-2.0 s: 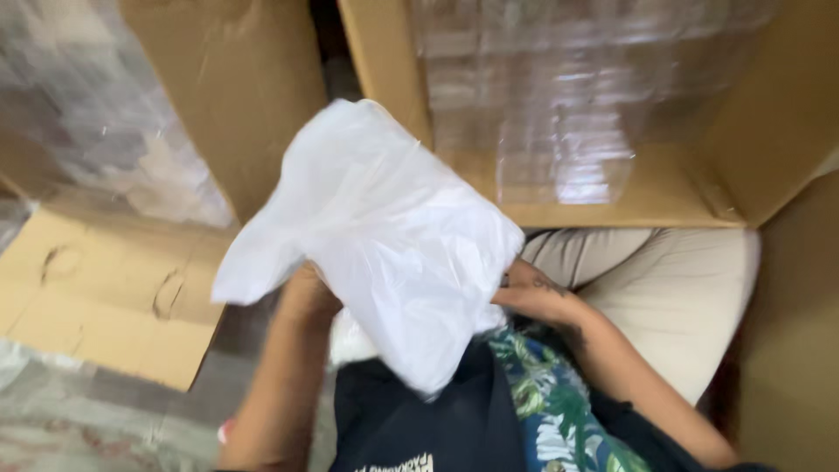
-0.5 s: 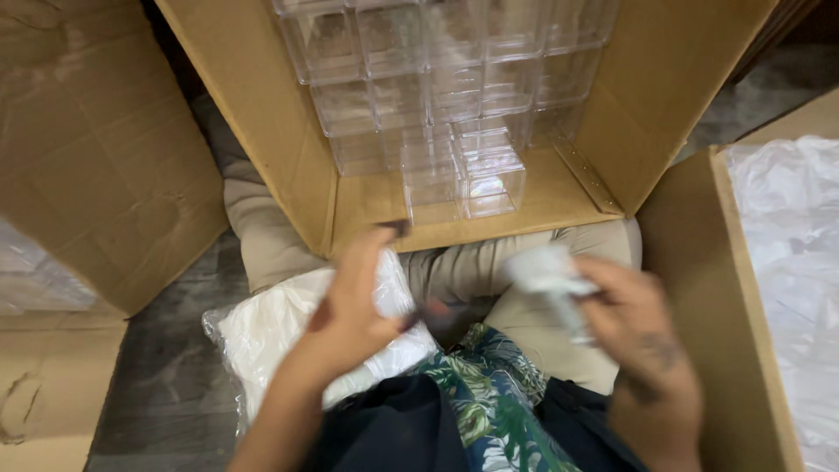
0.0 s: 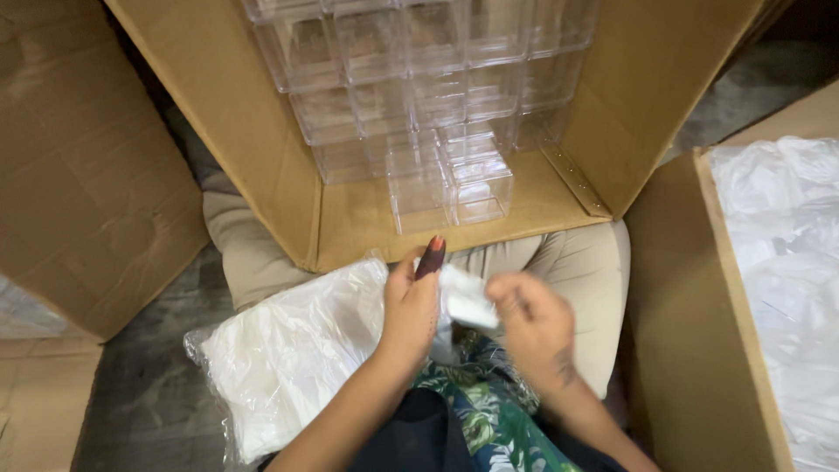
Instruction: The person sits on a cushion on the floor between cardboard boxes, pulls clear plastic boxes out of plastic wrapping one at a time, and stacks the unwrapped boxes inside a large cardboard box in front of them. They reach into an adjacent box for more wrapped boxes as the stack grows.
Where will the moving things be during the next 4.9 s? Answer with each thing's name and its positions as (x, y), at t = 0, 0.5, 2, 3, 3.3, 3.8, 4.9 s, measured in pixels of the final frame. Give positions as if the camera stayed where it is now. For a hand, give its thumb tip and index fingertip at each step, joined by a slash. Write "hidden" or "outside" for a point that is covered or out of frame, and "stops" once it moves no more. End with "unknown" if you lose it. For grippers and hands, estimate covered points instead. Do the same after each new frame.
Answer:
bundle of white plastic bags: (465, 299) hidden (459, 305) (439, 304) (452, 338) (482, 345) (456, 321)
left hand: (441, 258)/(447, 267) (506, 385)/(474, 369) (451, 270)/(465, 283) (449, 269)/(456, 283) (445, 274)/(453, 284) (459, 289)/(464, 312) (458, 290)/(459, 310)
right hand: (496, 288)/(493, 288) (405, 301)/(398, 311) (472, 261)/(469, 282) (426, 312)/(447, 322) (438, 312)/(452, 311) (423, 361)/(449, 363) (427, 314)/(462, 325)

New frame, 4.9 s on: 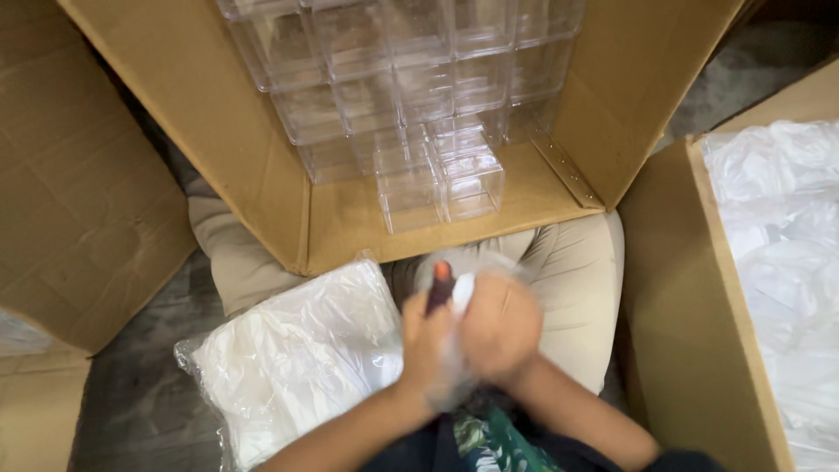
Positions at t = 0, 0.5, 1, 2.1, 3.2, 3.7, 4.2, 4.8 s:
bundle of white plastic bags: (456, 321) (500, 311) (499, 304) (447, 275) (430, 297) (433, 306) (442, 304) (429, 303)
thin clear plastic bag: hidden hidden hidden hidden (442, 249) (449, 269) (459, 261) (418, 234)
left hand: (458, 289)/(460, 309) (438, 255)/(458, 278) (438, 252)/(452, 282) (444, 262)/(454, 252) (420, 238)/(415, 219) (427, 236)/(424, 225) (395, 229)/(410, 236) (390, 221)/(377, 209)
right hand: (426, 316)/(463, 325) (413, 393)/(439, 372) (483, 255)/(527, 206) (441, 306)/(433, 274) (464, 239)/(458, 241) (468, 237)/(457, 241) (505, 204)/(501, 232) (435, 211)/(430, 179)

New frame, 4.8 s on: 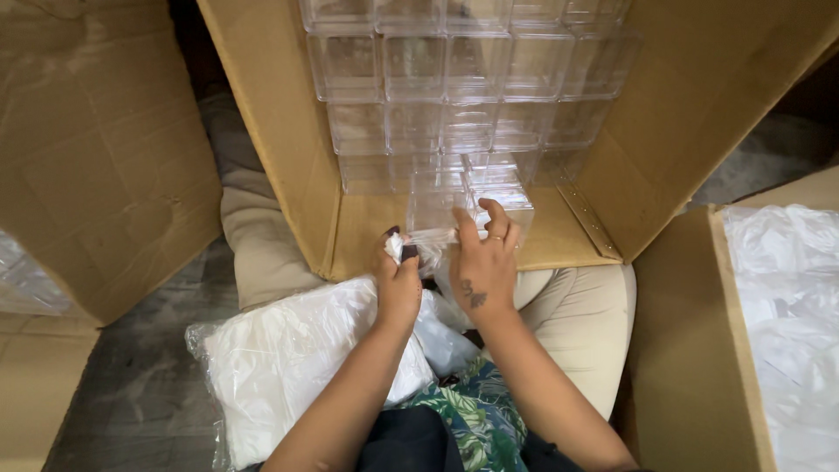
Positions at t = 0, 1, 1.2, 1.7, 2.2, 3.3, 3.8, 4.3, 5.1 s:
bundle of white plastic bags: (435, 328) (431, 335) (430, 345) (422, 259) (445, 313) (439, 335) (440, 334) (439, 333) (447, 322)
clear plastic box: (437, 212) (441, 276) (436, 289) (419, 347) hidden hidden hidden hidden hidden
thin clear plastic bag: (437, 260) (444, 299) (440, 308) (433, 330) hidden hidden hidden hidden hidden
left hand: (410, 243)/(399, 230) (419, 251)/(420, 239) (413, 262)/(420, 241) (444, 265)/(444, 252) (436, 264)/(438, 243) (451, 275)/(437, 262) (443, 267)/(440, 252) (424, 264)/(429, 249) (419, 255)/(432, 262)
right hand: (458, 242)/(459, 212) (467, 255)/(446, 255) (470, 263)/(446, 262) (493, 283)/(479, 293) outside (472, 283)/(478, 250) (478, 266)/(468, 267) (486, 263)/(474, 267) (497, 260)/(476, 274)

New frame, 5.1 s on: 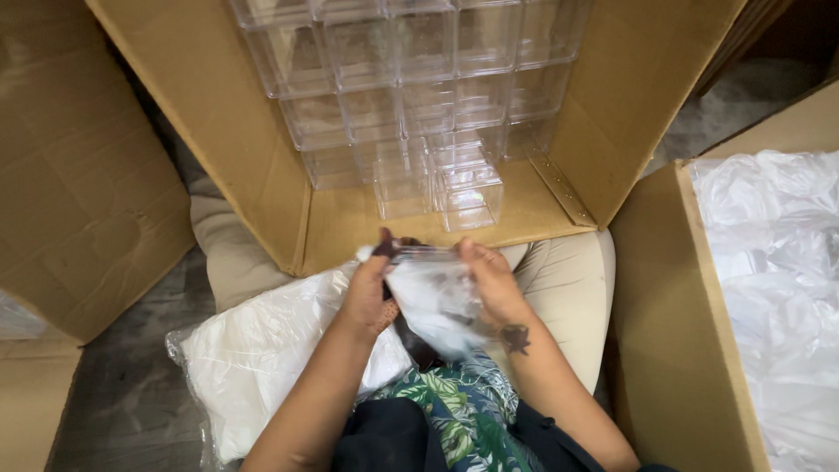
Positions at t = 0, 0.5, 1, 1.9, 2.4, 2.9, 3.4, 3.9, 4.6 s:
bundle of white plastic bags: (426, 304) (424, 318) (435, 321) (418, 313) (425, 308) (442, 296) (434, 297) (436, 304) (438, 314)
clear plastic box: (469, 191) (469, 191) (470, 210) (459, 273) (445, 306) hidden hidden hidden hidden
thin clear plastic bag: (443, 286) (471, 289) (471, 268) (461, 300) (457, 290) hidden hidden hidden hidden
left hand: (391, 241)/(406, 246) (425, 248)/(422, 238) (441, 239)/(436, 209) (427, 260)/(435, 238) (439, 248)/(439, 228) (438, 245)/(432, 218) (439, 253)/(430, 227) (441, 261)/(435, 228) (439, 244)/(447, 241)
right hand: (470, 239)/(451, 255) (510, 242)/(520, 234) (491, 226)/(514, 199) (484, 256)/(462, 240) (520, 245)/(512, 239) (783, 290)/outside (455, 266)/(502, 202) (482, 248)/(483, 237) (481, 247)/(474, 252)

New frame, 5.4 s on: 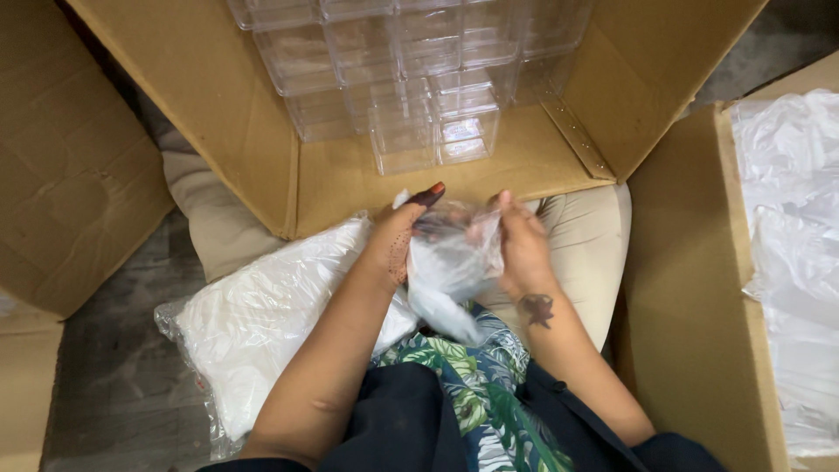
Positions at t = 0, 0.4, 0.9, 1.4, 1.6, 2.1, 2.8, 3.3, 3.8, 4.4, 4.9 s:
bundle of white plastic bags: (437, 288) (399, 270) (400, 245) (400, 263) (403, 277) (412, 246) (325, 84) (313, 84) (370, 238) (368, 251) (376, 262)
clear plastic box: (402, 139) (402, 139) (402, 148) (409, 193) (423, 209) outside hidden hidden hidden hidden hidden
thin clear plastic bag: (461, 249) (439, 220) (409, 190) (414, 215) (427, 223) outside hidden hidden hidden hidden hidden
row of clear plastic boxes: hidden hidden hidden hidden hidden hidden outside outside (440, 148) (431, 152) (441, 168)
left hand: (434, 202)/(440, 194) (385, 198)/(381, 179) (362, 160)/(367, 146) (382, 166)/(389, 153) (394, 176)/(398, 162) (390, 168)/(394, 152) outside outside (383, 171)/(352, 143) (379, 189)/(357, 150) (402, 206)/(385, 163)
right hand: (504, 200)/(484, 207) (467, 149)/(475, 124) (427, 144)/(433, 131) (437, 175)/(427, 168) (442, 189)/(432, 179) outside outside outside (497, 166)/(543, 128) (500, 177)/(517, 137) (499, 187)/(507, 145)

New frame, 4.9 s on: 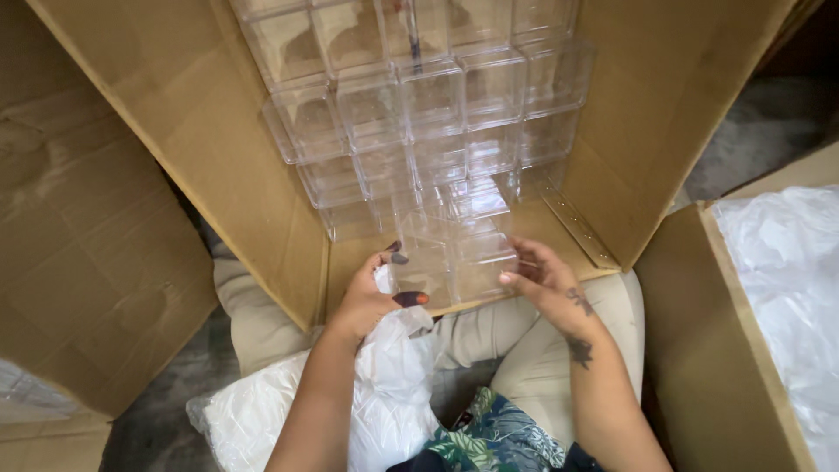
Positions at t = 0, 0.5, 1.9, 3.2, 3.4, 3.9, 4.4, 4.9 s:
bundle of white plastic bags: (396, 354) (405, 361) (419, 342) (186, 469) (187, 471) (233, 403) (357, 415) (422, 384)
thin clear plastic bag: hidden hidden hidden hidden hidden hidden (485, 346) (475, 389)
left hand: (419, 299)/(403, 260) (429, 301)/(404, 266) (411, 280)/(376, 247) (237, 356)/(211, 341) (232, 354)/(227, 345) (325, 394)/(340, 368) (483, 364)/(446, 317) (456, 326)/(457, 307)
right hand: (507, 278)/(512, 239) (512, 273)/(524, 227) (503, 259)/(530, 216) (423, 379)/(408, 333) (425, 376)/(413, 336) (435, 333)/(404, 342) (472, 319)/(467, 311) (476, 311)/(466, 293)

